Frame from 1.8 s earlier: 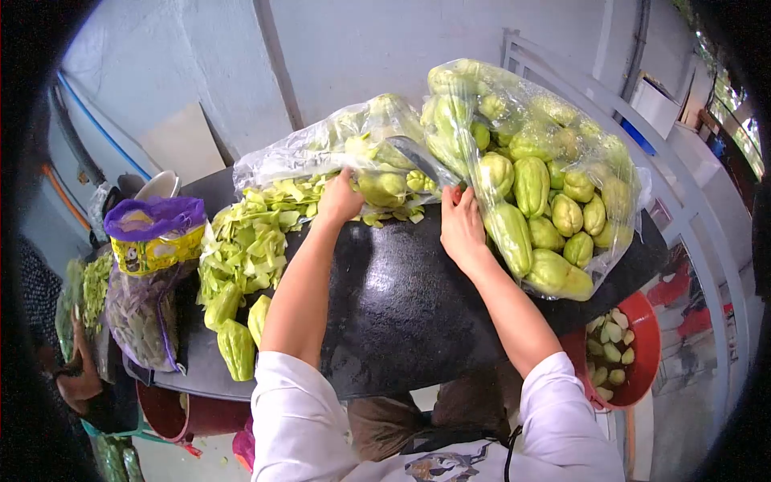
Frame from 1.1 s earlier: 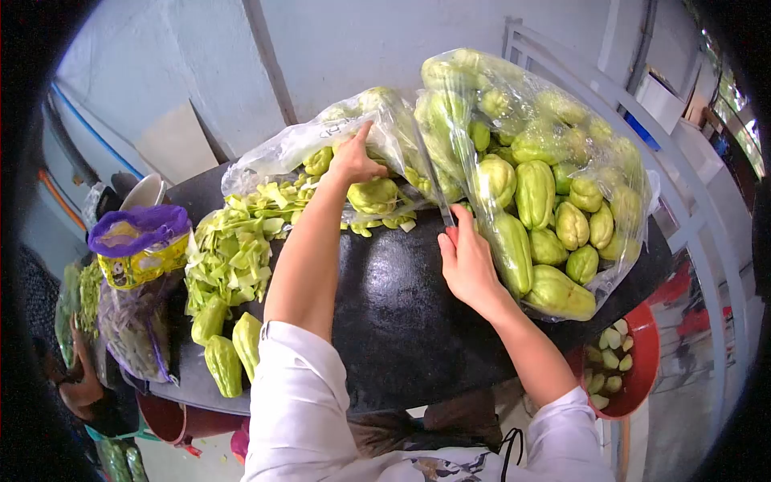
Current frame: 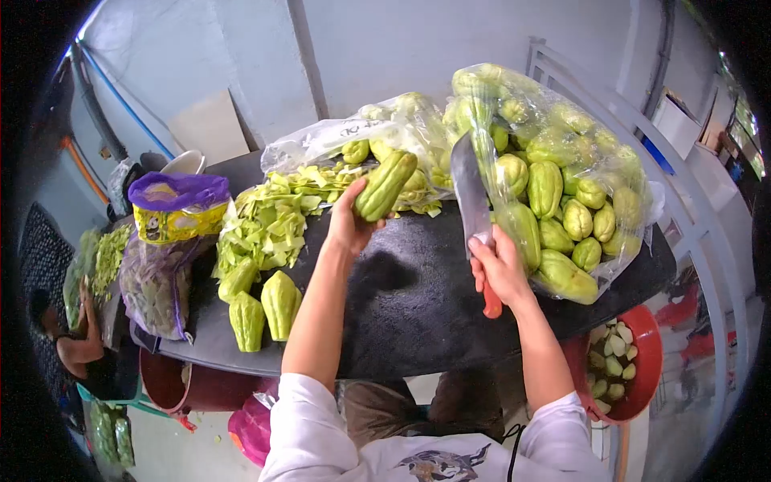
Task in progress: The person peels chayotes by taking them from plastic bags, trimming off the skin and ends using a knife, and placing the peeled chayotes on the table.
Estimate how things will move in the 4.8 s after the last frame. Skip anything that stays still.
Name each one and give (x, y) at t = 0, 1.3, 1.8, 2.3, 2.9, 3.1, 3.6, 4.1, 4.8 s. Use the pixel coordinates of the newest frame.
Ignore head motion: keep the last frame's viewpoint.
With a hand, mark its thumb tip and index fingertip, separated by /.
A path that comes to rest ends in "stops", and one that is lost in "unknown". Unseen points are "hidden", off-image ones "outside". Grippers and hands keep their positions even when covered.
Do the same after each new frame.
large knife with red handle: (476, 217) (366, 215) (397, 205) (402, 202) (386, 208) (377, 225) (375, 224) (429, 183) (369, 243)
green chayote: (385, 186) (360, 244) (353, 213) (359, 223) (342, 229) (347, 229) (361, 227) (390, 231) (377, 228)
left hand: (361, 180)/(380, 179) (339, 245)/(349, 211) (329, 212)/(349, 210) (342, 226)/(378, 219) (318, 218)/(347, 213) (322, 214)/(349, 208) (332, 214)/(358, 205) (368, 228)/(400, 222) (398, 256)/(383, 223)
right hand: (471, 242)/(474, 244) (378, 263)/(401, 255) (410, 226)/(424, 255) (412, 220)/(413, 236) (398, 251)/(407, 229) (403, 246)/(407, 233) (396, 245)/(408, 239) (410, 242)/(431, 205) (409, 237)/(422, 232)

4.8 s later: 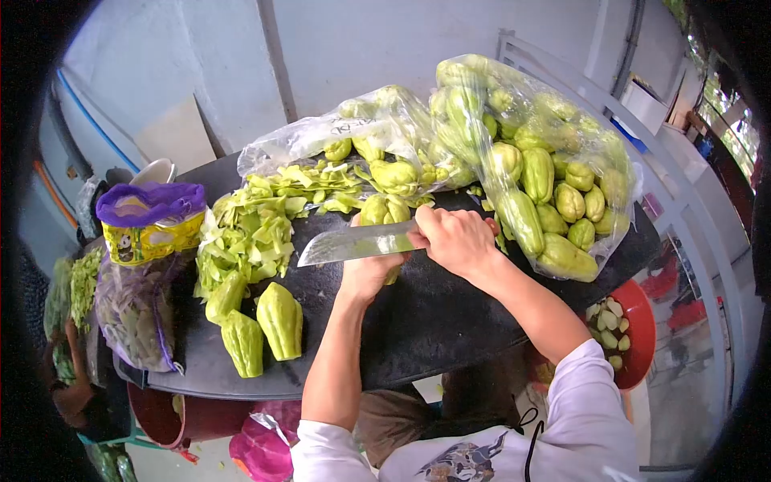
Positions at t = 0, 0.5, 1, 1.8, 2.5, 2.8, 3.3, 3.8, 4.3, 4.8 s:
large knife with red handle: (379, 241) (382, 249) (390, 247) (422, 204) (377, 245) (367, 248) (436, 205) (441, 194) (438, 198) (457, 207)
green chayote: (385, 224) (384, 225) (388, 226) (373, 230) (371, 222) (371, 223) (370, 229) (345, 254) (303, 243) (172, 295)
left hand: (410, 253)/(389, 219) (409, 252)/(380, 215) (407, 254)/(381, 214) (397, 268)/(376, 210) (397, 250)/(361, 212) (399, 247)/(354, 213) (384, 252)/(360, 211) (337, 292)/(366, 214) (268, 227)/(311, 219) (182, 293)/(152, 284)
right hand: (418, 231)/(432, 225) (416, 241)/(431, 232) (423, 235)/(436, 228) (460, 217)/(461, 210) (412, 234)/(428, 226) (404, 237)/(417, 229) (460, 216)/(462, 212) (449, 216)/(458, 214) (459, 221)/(470, 219) (462, 221)/(473, 220)

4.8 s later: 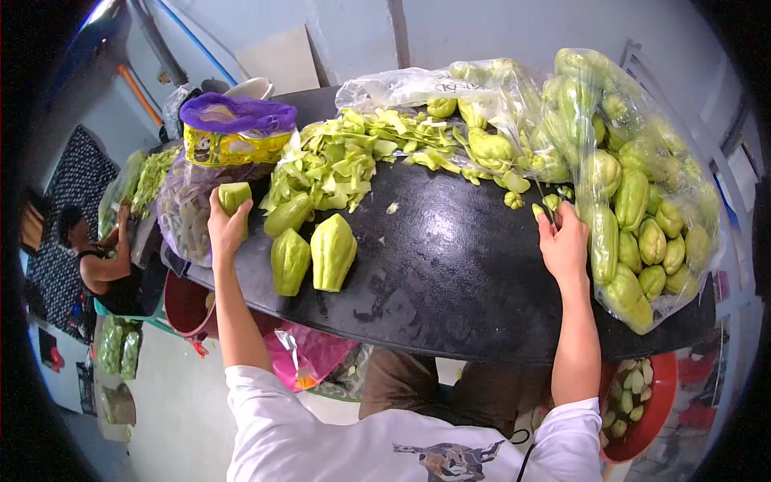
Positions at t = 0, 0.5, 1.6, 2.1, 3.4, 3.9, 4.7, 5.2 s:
large knife with red handle: (542, 200) (581, 168) (556, 176) (460, 221) (487, 193) (434, 203) (527, 204) (458, 174)
green chayote: (235, 200) hidden (256, 225) stops
green chayote: (490, 148) (490, 148) (493, 161) (464, 194) (436, 203) (432, 191) (428, 188) (421, 184)
left hand: (246, 201)/(219, 186) (309, 167)/(292, 145) (498, 186)/(485, 151) (476, 225)/(461, 190) (419, 184)/(448, 182) (428, 211)/(427, 175) (442, 208)/(424, 162) (409, 181)/(415, 164)
right hand: (543, 216)/(553, 220) (556, 208)/(573, 215) (553, 219)/(569, 217) (489, 229)/(507, 230) (512, 221)/(521, 214) (480, 223)/(489, 221) (540, 233)/(543, 226) (474, 211)/(482, 212)

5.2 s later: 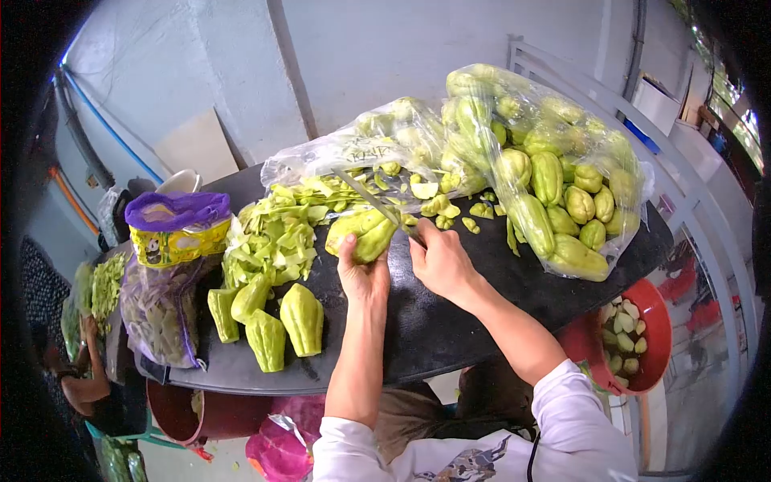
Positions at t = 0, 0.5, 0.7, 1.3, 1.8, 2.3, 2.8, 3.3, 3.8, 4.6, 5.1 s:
large knife with red handle: (390, 214) (396, 213) (389, 215) (388, 210) (422, 216) (452, 188) (466, 192) (466, 196) (463, 195) (463, 192) (461, 212)
green chayote: (361, 234) (359, 232) (355, 232) (359, 231) (351, 237) (200, 257) (221, 267) stops
green chayote: (356, 163) (356, 163) (356, 163) (356, 163) (356, 163) (356, 163) (356, 163) (356, 163) (356, 163) (354, 152) (397, 212)
left hand: (351, 235)/(351, 218) (350, 238)/(346, 218) (341, 238)/(342, 217) (343, 239)/(344, 218) (317, 246)/(332, 219) (211, 256)/(181, 242) (235, 270)/(212, 255) (360, 191)/(358, 177) (370, 123)/(364, 105) (361, 165)/(345, 156) (400, 227)/(387, 206)
right hand: (413, 241)/(420, 239) (415, 234)/(417, 235) (416, 240)/(418, 236) (416, 239)/(421, 231) (431, 231)/(435, 227) (457, 214)/(468, 213) (467, 217)/(481, 219) (468, 215)/(480, 218) (473, 212)/(482, 213) (471, 212)/(480, 212) (459, 223)/(471, 222)

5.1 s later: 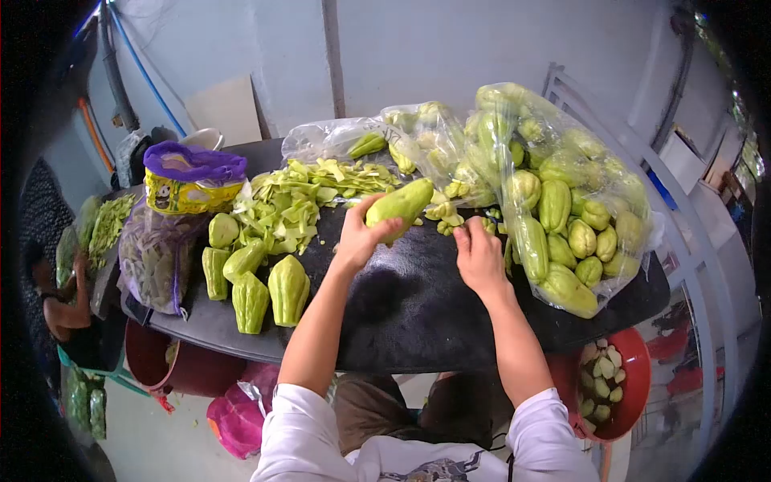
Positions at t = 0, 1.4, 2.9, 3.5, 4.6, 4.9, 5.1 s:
large knife with red handle: (460, 219) (428, 217) (388, 199) (378, 210) (362, 237) (358, 239) (376, 216)
green chayote: (400, 207) (394, 232) (365, 234) (361, 243) (377, 224) (381, 226) (374, 239)
left hand: (399, 221)/(391, 199) (391, 249)/(388, 221) (349, 211)/(382, 213) (348, 216)/(377, 213) (351, 230)/(376, 224) (351, 222)/(378, 219) (351, 216)/(382, 214)
right hand: (457, 230)/(468, 231) (437, 238)/(448, 235) (372, 268)/(397, 221) (367, 274)/(397, 236) (367, 276)/(400, 253) (372, 272)/(404, 252) (379, 262)/(401, 249)

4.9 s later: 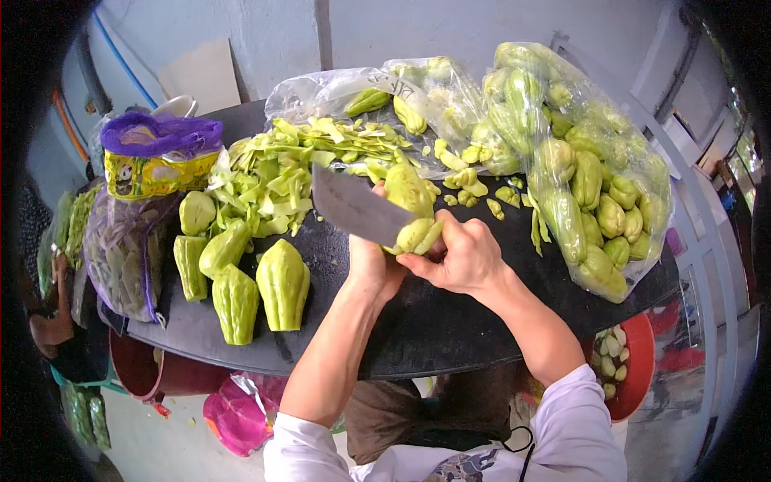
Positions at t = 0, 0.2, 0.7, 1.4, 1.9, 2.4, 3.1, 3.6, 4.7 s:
large knife with red handle: (377, 217) (402, 186) (428, 174) (422, 181) (417, 182) (413, 187) (378, 208) (417, 171) (436, 186)
green chayote: (408, 199) (402, 218) (389, 202) (364, 216) (383, 218) (386, 223) (372, 239) (360, 211) (364, 214)
left hand: (366, 194)/(399, 190) (368, 186)/(407, 183) (371, 181)/(389, 182) (316, 193)/(350, 183) (354, 190)/(382, 181) (355, 193)/(384, 184) (347, 199)/(381, 188) (325, 196)/(346, 184) (331, 192)/(363, 180)
right hand: (399, 261)/(437, 233) (411, 249)/(433, 229) (430, 230)/(442, 220) (402, 251)/(422, 215) (399, 273)/(432, 213) (395, 281)/(433, 226) (385, 273)/(423, 246) (413, 216)/(426, 222) (459, 184)/(457, 238)

